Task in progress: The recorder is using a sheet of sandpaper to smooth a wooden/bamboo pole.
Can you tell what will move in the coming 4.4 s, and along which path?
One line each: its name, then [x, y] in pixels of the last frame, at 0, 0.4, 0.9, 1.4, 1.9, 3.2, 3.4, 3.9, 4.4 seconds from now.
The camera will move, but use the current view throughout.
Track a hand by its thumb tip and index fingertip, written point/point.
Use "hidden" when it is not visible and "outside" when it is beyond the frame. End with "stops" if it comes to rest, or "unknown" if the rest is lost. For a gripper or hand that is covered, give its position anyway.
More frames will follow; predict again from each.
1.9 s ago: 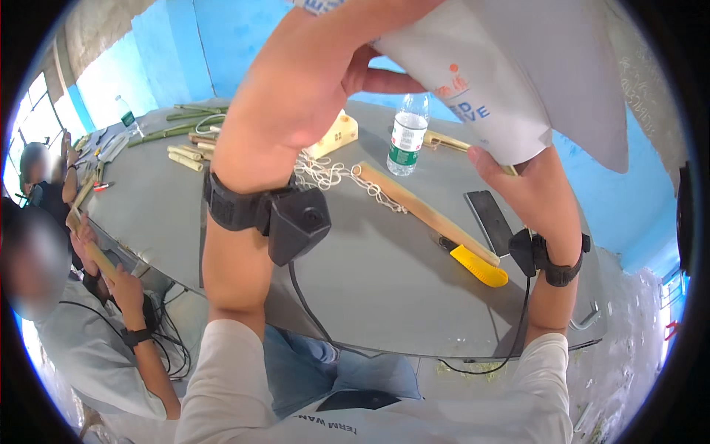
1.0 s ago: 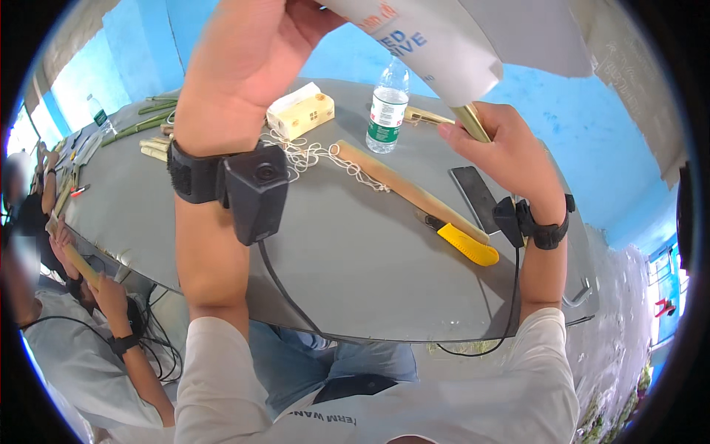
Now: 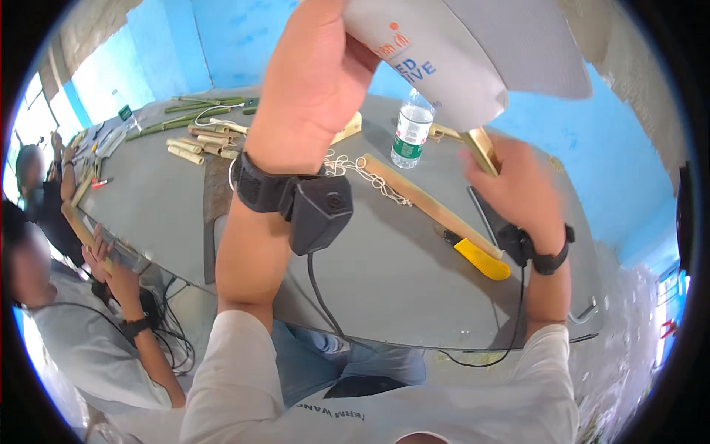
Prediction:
white printed sandpaper sheet: [455, 50] [503, 116] [286, 236] [261, 236] [242, 237] [299, 256] [251, 249] [236, 252] [196, 268]
split bamboo pole: [479, 147] [530, 268] [415, 294] [397, 292] [390, 284] [411, 312] [378, 303] [378, 304] [345, 303]
left hand: outside [413, 22]/outside [263, 233]/[278, 214] [243, 229]/[262, 205] [228, 233]/[248, 200] [268, 252]/[281, 227] [241, 247]/[259, 221] [228, 248]/[245, 213] [191, 266]/[203, 229]
right hand: [464, 158]/[484, 164] [500, 269]/[513, 260] [421, 310]/[445, 302] [416, 315]/[435, 300] [421, 321]/[443, 300] [408, 338]/[424, 311] [419, 335]/[437, 312] [401, 336]/[419, 307] [407, 335]/[425, 304]

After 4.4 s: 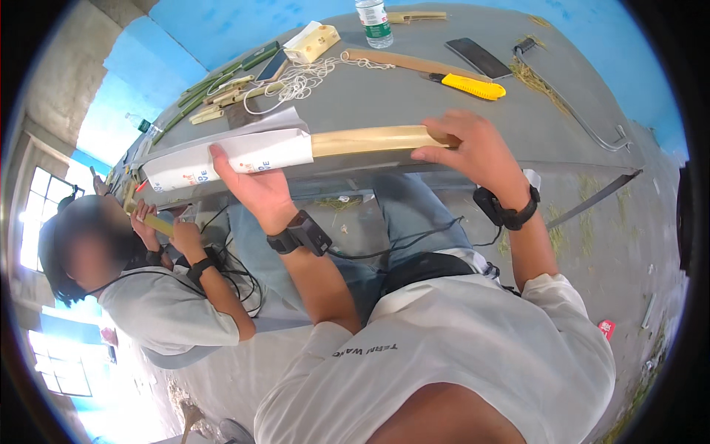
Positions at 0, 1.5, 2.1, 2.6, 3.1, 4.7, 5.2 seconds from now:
white printed sandpaper sheet: [227, 153] [284, 133] [315, 117] [291, 126] [302, 117] [297, 124] [314, 128]
split bamboo pole: [353, 141] [409, 136] [443, 127] [420, 126] [422, 125] [419, 131] [434, 137]
left hand: [221, 144]/[229, 127] [268, 131]/[280, 111] [297, 118]/[303, 102] [282, 123]/[292, 106] [291, 115]/[301, 100] [257, 145]/[285, 104] [267, 146]/[296, 104]
right hand: [419, 157]/[429, 128] [437, 155]/[440, 129] [458, 143]/[472, 123] [459, 146]/[480, 128] [449, 136]/[472, 128] [467, 136]/[468, 129] [454, 151]/[459, 130]

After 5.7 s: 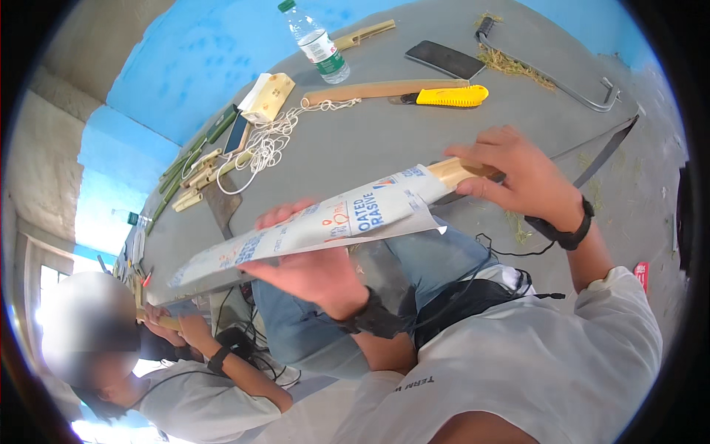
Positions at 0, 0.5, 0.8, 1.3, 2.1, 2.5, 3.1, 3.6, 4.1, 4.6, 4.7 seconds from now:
white printed sandpaper sheet: [311, 229] [283, 232] [309, 222] [332, 237] [268, 267] [276, 253] [278, 258] [259, 266] [282, 269] [268, 256] [280, 258]
split bamboo pole: [448, 173] [390, 193] [412, 185] [452, 171] [454, 176] [464, 174] [495, 171] [449, 176] [495, 164] [449, 168] [477, 162]
left hand: [235, 265]/[264, 226] [220, 286]/[235, 230] [234, 259]/[262, 235] [243, 265]/[257, 251] [251, 268]/[271, 239] [251, 263]/[275, 226] [248, 257]/[272, 233] [242, 266]/[258, 248] [253, 259]/[270, 240] [246, 249]/[257, 239] [249, 249]/[260, 241]
right hand: [466, 193]/[460, 157] [481, 181]/[477, 140] [478, 183]/[475, 142] [465, 200]/[456, 152] [486, 187]/[480, 145] [480, 188]/[487, 156] [471, 195]/[466, 151] [481, 191]/[474, 146] [473, 193]/[464, 147] [475, 187]/[467, 142] [470, 193]/[461, 148]

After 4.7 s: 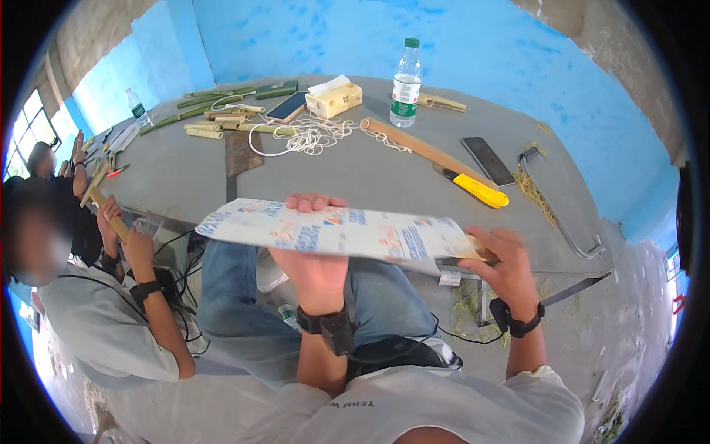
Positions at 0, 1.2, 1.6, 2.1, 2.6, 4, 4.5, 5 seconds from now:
white printed sandpaper sheet: [335, 232] [344, 243] [344, 244] [364, 229] [388, 231] stops
split bamboo pole: [479, 250] [479, 251] [481, 245] [494, 245] [506, 245] [502, 249] stops
left hand: [267, 210]/[286, 209] [271, 221]/[303, 210] [286, 207]/[304, 206] [320, 239]/[317, 212] [250, 264]/[229, 241] [103, 428]/[64, 375] unknown
right hand: [462, 269]/[473, 234] [455, 264]/[460, 233] [461, 253]/[463, 224] [462, 257]/[471, 229] [484, 249]/[489, 228] [485, 253]/[491, 234] stops

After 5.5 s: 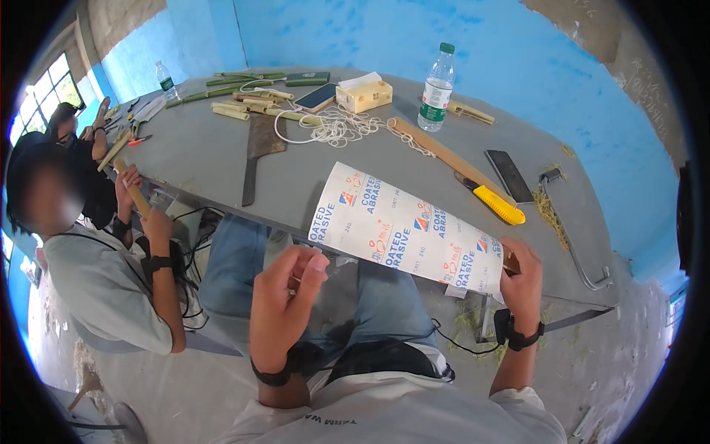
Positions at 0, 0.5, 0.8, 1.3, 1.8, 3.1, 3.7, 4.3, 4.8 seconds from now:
white printed sandpaper sheet: [402, 231] [402, 231] [402, 231] [402, 231] [402, 231] [357, 177] [333, 179] [330, 192] [335, 183]
split bamboo pole: [510, 263] [507, 260] [507, 262] [504, 257] [503, 258] [473, 257] [453, 243] [449, 254] [447, 227]
left hand: [321, 262]/[322, 268] [335, 263]/[334, 265] [322, 265]/[323, 276] outside/[109, 438] [192, 398]/[202, 340] [327, 189]/[357, 153] [295, 186]/[324, 153] [286, 193]/[313, 167] [300, 183]/[314, 163]
right hand: [493, 263]/[502, 244] [491, 263]/[501, 243] [491, 264]/[501, 246] [487, 262]/[497, 241] [489, 262]/[498, 242] [463, 270]/[475, 249] [442, 258]/[456, 235] [428, 268]/[453, 249] [440, 247]/[468, 228]

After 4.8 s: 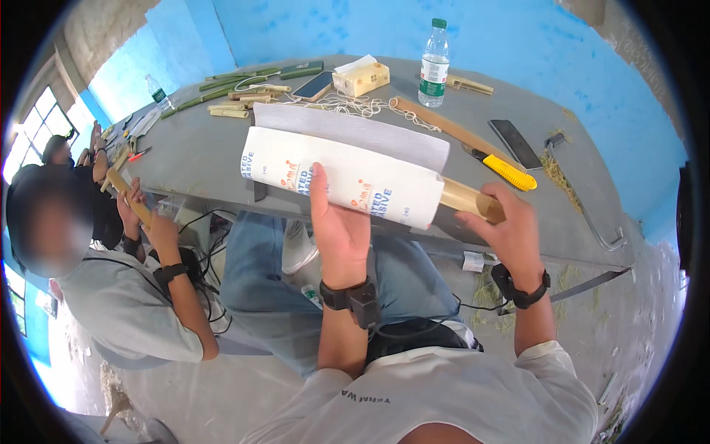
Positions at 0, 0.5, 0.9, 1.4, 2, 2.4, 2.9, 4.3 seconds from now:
white printed sandpaper sheet: [346, 166] [329, 143] [333, 151] [320, 151] [340, 162] [337, 166] [359, 177] [290, 163]
split bamboo pole: [464, 198] [465, 202] [443, 222] [432, 221] [447, 231] [444, 229] [467, 236] [410, 217]
left hand: [313, 169]/[324, 148] [267, 174]/[311, 130] [277, 149]/[307, 115] [272, 144]/[303, 118] [278, 156]/[310, 131] [280, 156]/[314, 132] [272, 152]/[307, 129] [269, 153]/[279, 131]
right hand: [459, 218]/[484, 197] [462, 224]/[486, 204] [438, 242]/[460, 224] [447, 246]/[463, 228] [448, 252]/[460, 240] [454, 255]/[468, 242] [450, 249]/[464, 236] [438, 256]/[458, 237]

